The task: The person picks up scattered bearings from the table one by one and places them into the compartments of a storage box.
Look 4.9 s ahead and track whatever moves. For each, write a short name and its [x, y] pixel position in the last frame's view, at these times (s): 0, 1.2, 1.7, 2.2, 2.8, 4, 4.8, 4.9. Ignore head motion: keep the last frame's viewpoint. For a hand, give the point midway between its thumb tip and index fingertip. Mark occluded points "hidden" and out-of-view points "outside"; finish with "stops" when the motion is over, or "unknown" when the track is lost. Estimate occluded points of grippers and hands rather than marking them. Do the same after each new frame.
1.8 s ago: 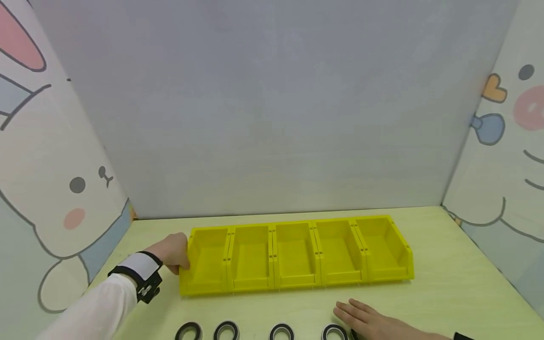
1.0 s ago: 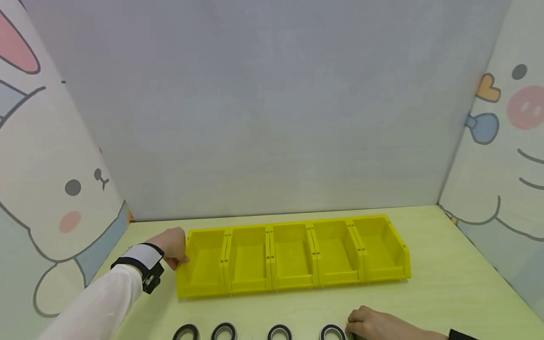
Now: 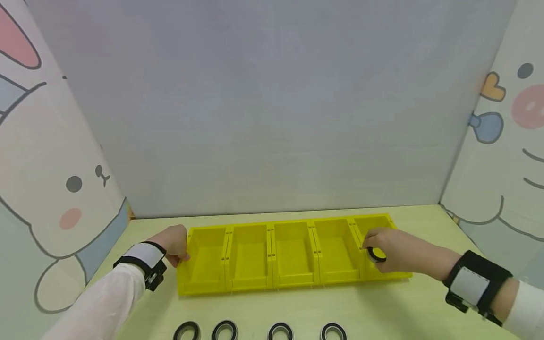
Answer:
black and silver bearing: [377, 253] [369, 244] [372, 247] stops
black and silver bearing: [333, 333] [333, 333] [333, 333] [333, 333] [333, 333] [328, 330] [335, 278] [333, 266]
right hand: [352, 248] [346, 239] [348, 235] [332, 218] [312, 300] [307, 330] [315, 270] [313, 258]

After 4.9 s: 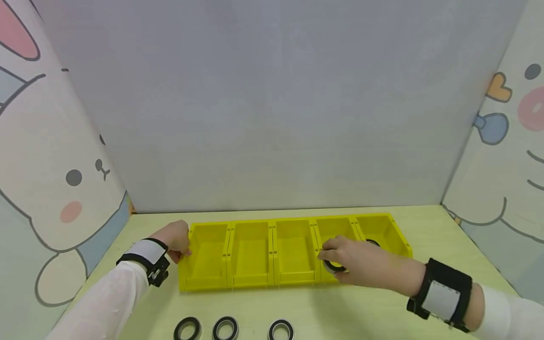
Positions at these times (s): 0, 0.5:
black and silver bearing: [335, 264] [335, 231]
right hand: [314, 257] [314, 229]

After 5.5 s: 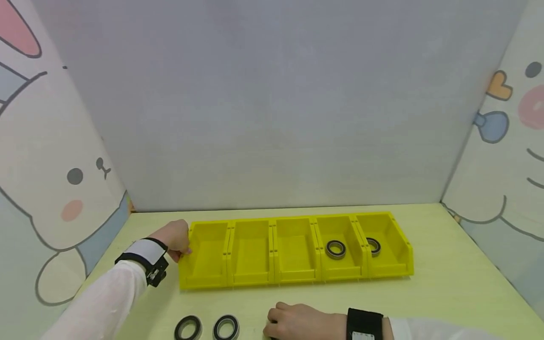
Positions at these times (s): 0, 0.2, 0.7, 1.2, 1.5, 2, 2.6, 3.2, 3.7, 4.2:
black and silver bearing: hidden hidden [286, 299] [290, 247] [293, 235] [291, 245] [287, 248] [287, 248] [292, 250] [292, 250]
right hand: [263, 325] [264, 322] [276, 290] [279, 242] [281, 233] [281, 241] [278, 243] [281, 246] [278, 241] [245, 238]

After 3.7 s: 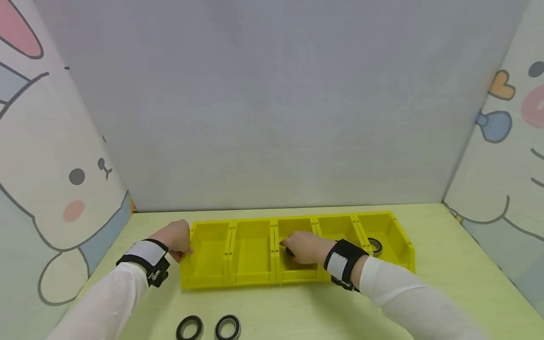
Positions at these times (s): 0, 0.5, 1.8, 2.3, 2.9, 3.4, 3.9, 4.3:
black and silver bearing: [228, 328] [228, 328] [228, 328] [225, 332] [228, 327] [229, 271] [236, 249] [243, 244]
right hand: [280, 241] [247, 238] [220, 327] [219, 325] [224, 316] [224, 264] [232, 245] [238, 239]

